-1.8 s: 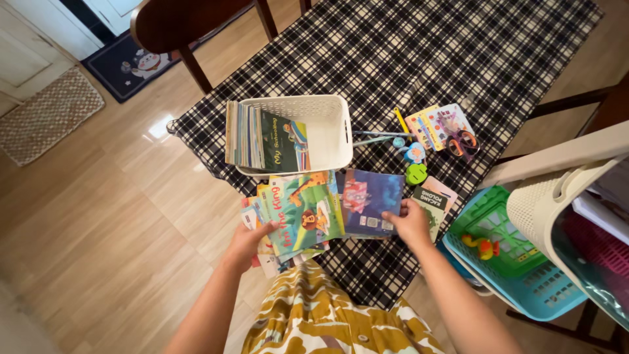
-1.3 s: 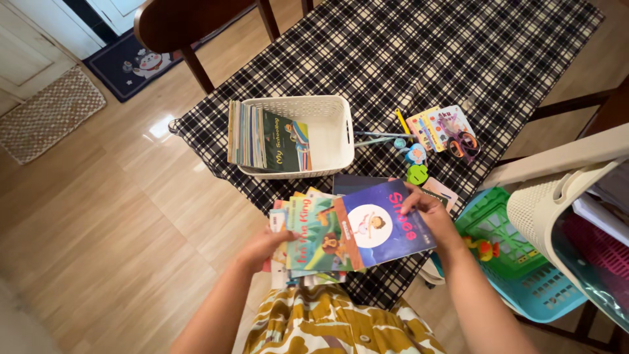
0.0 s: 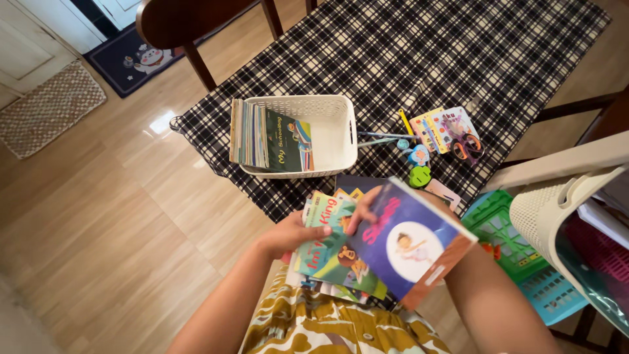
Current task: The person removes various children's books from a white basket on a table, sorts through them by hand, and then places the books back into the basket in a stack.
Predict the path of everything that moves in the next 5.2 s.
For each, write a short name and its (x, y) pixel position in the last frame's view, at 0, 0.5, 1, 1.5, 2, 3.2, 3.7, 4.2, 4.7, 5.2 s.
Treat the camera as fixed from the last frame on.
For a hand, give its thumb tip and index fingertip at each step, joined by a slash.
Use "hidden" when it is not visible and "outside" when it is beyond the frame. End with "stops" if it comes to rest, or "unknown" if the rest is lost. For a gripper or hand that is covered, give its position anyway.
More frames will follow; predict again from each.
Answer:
bunch of books with teal 'I'm the King' cover: (329, 246) (319, 252) (281, 236) (297, 242) (303, 238) (368, 205) (379, 169) (274, 129) (274, 137) (274, 137)
purple 'Shoes' book: (411, 243) (364, 252) (305, 222) (325, 218) (318, 213) hidden hidden hidden hidden hidden
dark blue 'Bedtime' book: (356, 185) (356, 185) (371, 207) (377, 195) (364, 204) hidden (377, 183) (309, 141) stops
pink 'We Work Together' book: hidden hidden hidden hidden hidden (390, 190) (390, 190) (384, 196) (379, 202) (319, 225)
left hand: (327, 231)/(332, 226) (331, 249)/(338, 234) (274, 230)/(284, 222) (300, 216)/(307, 212) (302, 206)/(311, 204) (356, 212)/(342, 181) (346, 188)/(343, 169) (290, 155)/(285, 127) (348, 227)/(347, 217) (292, 224)/(292, 213)
right hand: (396, 207)/(378, 223) (366, 151)/(357, 156) (380, 219)/(401, 203) (393, 231)/(386, 227) (389, 235)/(376, 227) (384, 218)/(388, 196) (388, 202)/(399, 181) (385, 216)/(408, 194) (383, 244)/(383, 232) (395, 210)/(405, 210)

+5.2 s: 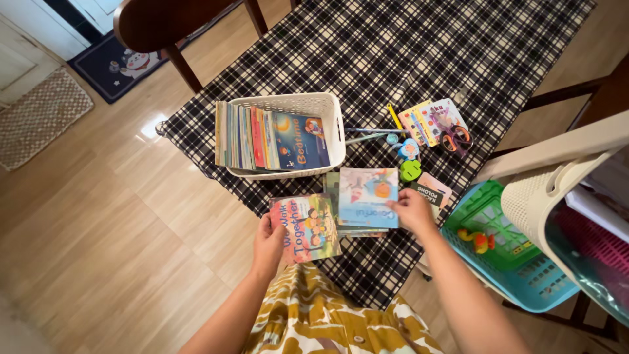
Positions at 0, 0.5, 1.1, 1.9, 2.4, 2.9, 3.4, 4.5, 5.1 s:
light blue 'Colorful' book: (369, 198) (329, 215) (296, 226) (260, 220) hidden hidden hidden hidden hidden
green 'Robot Roy' book: (332, 197) (332, 197) (396, 207) (328, 261) (341, 294) (294, 288) (313, 300) hidden hidden
yellow picture book: hidden hidden (330, 198) (353, 197) (325, 216) (288, 225) (290, 229) hidden hidden
gray and blue 'Dream' book: hidden hidden hidden hidden (358, 189) (349, 201) (339, 214) hidden hidden
green 'ON' fox book: hidden hidden hidden hidden hidden hidden (367, 189) (370, 253) (345, 214)
left hand: (284, 226)/(283, 215) (319, 223)/(314, 213) (290, 232)/(285, 223) (288, 234)/(281, 225) (308, 233)/(301, 225) (276, 242)/(274, 236) (292, 233)/(288, 226) (325, 230)/(334, 235) (336, 233)/(325, 213)
right hand: (387, 205)/(397, 204) (345, 250)/(343, 248) (389, 201)/(393, 192) (377, 206)/(389, 182) (357, 240)/(357, 237) (377, 205)/(379, 199) (365, 234)/(364, 223) (372, 220)/(374, 222) (365, 212)/(362, 198)

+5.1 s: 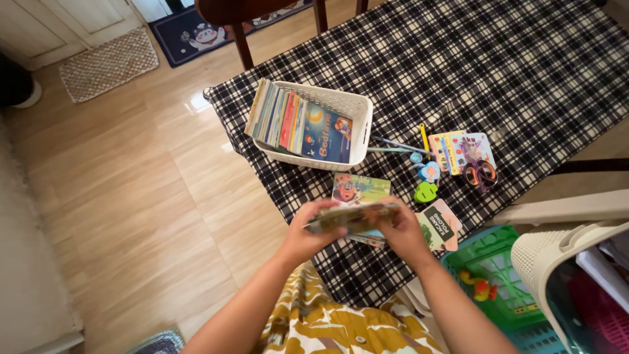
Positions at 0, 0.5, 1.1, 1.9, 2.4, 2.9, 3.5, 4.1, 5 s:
green 'ON' fox book: (352, 216) (315, 200) (298, 222) (328, 241) hidden hidden hidden hidden hidden
blue and green 'Animal' book: (361, 195) (361, 195) (361, 205) (300, 221) (308, 228) hidden hidden hidden hidden
pale blue and yellow 'Friends' book: hidden hidden hidden (397, 208) (368, 217) (305, 224) (304, 232) hidden hidden
blue 'Mother Goose' book: hidden hidden hidden (359, 207) (360, 207) (362, 207) (367, 200) (306, 230) (303, 229)
white 'Vegetables' book: hidden hidden hidden hidden hidden hidden (357, 212) (360, 205) (367, 229)
left hand: (337, 229)/(333, 208) (304, 207)/(303, 198) (288, 216)/(294, 216) (292, 222)/(294, 217) (297, 214)/(308, 219) (295, 222)/(295, 217) (292, 223)/(293, 220) (297, 223)/(297, 219) (298, 218)/(301, 218)
right hand: (371, 219)/(372, 205) (375, 209)/(397, 189) (362, 239)/(362, 230) (404, 221)/(408, 213) (397, 214)/(400, 211) (374, 217)/(395, 201) (396, 216)/(403, 212) (372, 219)/(394, 201) (397, 223)/(391, 215)

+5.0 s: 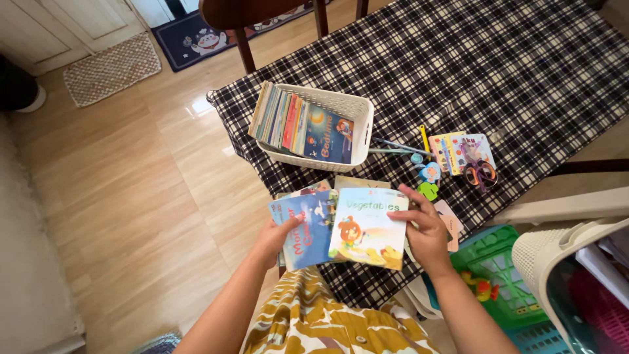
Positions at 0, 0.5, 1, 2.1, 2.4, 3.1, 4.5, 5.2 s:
white 'Vegetables' book: (369, 228) (346, 257) (303, 249) hidden hidden hidden hidden hidden
white 'Little Pilot' book: (362, 183) (362, 183) (361, 206) (310, 245) (293, 229) (317, 234) hidden hidden
blue 'I Can Count' book: hidden hidden hidden (360, 204) (372, 207) (372, 212) (316, 235) (303, 190)
pink 'My Mother' book: hidden hidden hidden hidden (340, 195) (340, 195) (383, 240) (294, 231)
cream and orange 'Emotions' book: hidden hidden hidden hidden hidden hidden (361, 190) (362, 211)
left hand: (299, 218)/(302, 218) (325, 235)/(328, 230) (284, 240)/(287, 236) (298, 238)/(298, 235) (280, 224)/(283, 222) (309, 220)/(311, 224) (308, 222)/(311, 224) (271, 222)/(277, 219)
right hand: (398, 221)/(392, 214) (355, 222)/(335, 230) (380, 217)/(395, 203) (368, 209)/(391, 191) (391, 211)/(397, 203) (392, 201)/(395, 200) (401, 215)/(405, 219) (372, 219)/(398, 203)

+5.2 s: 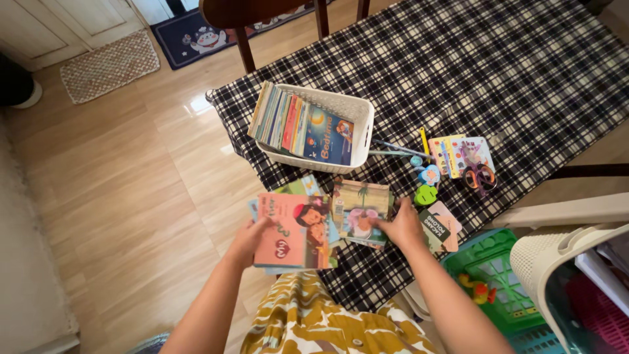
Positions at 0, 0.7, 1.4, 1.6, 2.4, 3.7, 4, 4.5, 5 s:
blue 'I Can Count' book: (303, 189) (316, 195) hidden hidden hidden hidden hidden hidden hidden
pink 'My Mother' book: (293, 231) (304, 235) (314, 259) hidden hidden hidden hidden hidden hidden
cream and orange 'Emotions' book: (362, 210) (413, 235) (371, 247) (327, 239) (284, 207) hidden hidden hidden hidden
green and blue 'What' book: hidden (357, 200) (357, 200) (357, 200) (390, 224) (329, 213) (282, 210) (277, 214) (311, 237)
teal 'My Pet' book: hidden hidden hidden hidden (366, 214) (366, 214) (361, 211) (361, 221) (359, 246)
left hand: (271, 221)/(276, 218) (286, 220)/(291, 221) (318, 242)/(321, 243) (318, 241)/(318, 238) (274, 212)/(275, 206) (321, 217)/(316, 199) (271, 207)/(272, 203) (262, 205)/(267, 203) (308, 217)/(313, 223)
right hand: (371, 219)/(398, 203) (414, 222)/(414, 211) (402, 203)/(377, 209) (370, 208)/(369, 200) (390, 198)/(376, 198) (351, 210)/(352, 190) (354, 251)/(357, 212) (365, 251)/(344, 225) (358, 222)/(340, 223)

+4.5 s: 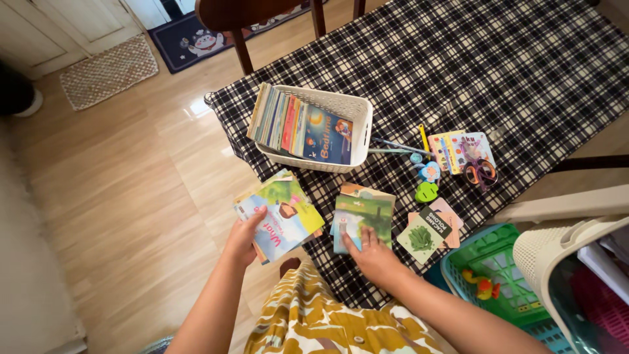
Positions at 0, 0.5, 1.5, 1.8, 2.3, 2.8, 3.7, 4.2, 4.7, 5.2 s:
green and blue 'What' book: (279, 217) (313, 240) hidden hidden hidden hidden hidden hidden hidden hidden
teal 'My Pet' book: (363, 223) (361, 249) (292, 237) (317, 244) hidden hidden hidden hidden hidden hidden
blue and orange 'Shapes' book: (366, 191) (370, 196) (380, 206) (385, 248) (342, 225) (360, 206) (329, 132) (314, 125) (297, 125) (291, 123)
bunch of books with green 'My Schoolbag' cover: (267, 116) (267, 116) (267, 116) (267, 116) (267, 116) (267, 116) (274, 115) (278, 108) (267, 109) (262, 111)
left hand: (264, 209)/(268, 206) (310, 220)/(315, 226) (277, 218)/(281, 216) (309, 218)/(314, 217) (329, 218)/(327, 208) (341, 208)/(334, 191) (277, 109)/(259, 101) (317, 138)/(271, 83) (279, 106)/(244, 73) (282, 72)/(284, 66)
right hand: (367, 253)/(346, 228) (359, 224)/(341, 225) (400, 190)/(390, 176) (377, 215)/(360, 210) (363, 241)/(374, 201) (370, 212)/(375, 202) (332, 116)/(331, 128) (318, 112)/(313, 116) (301, 100)/(297, 103) (275, 159)/(298, 100)

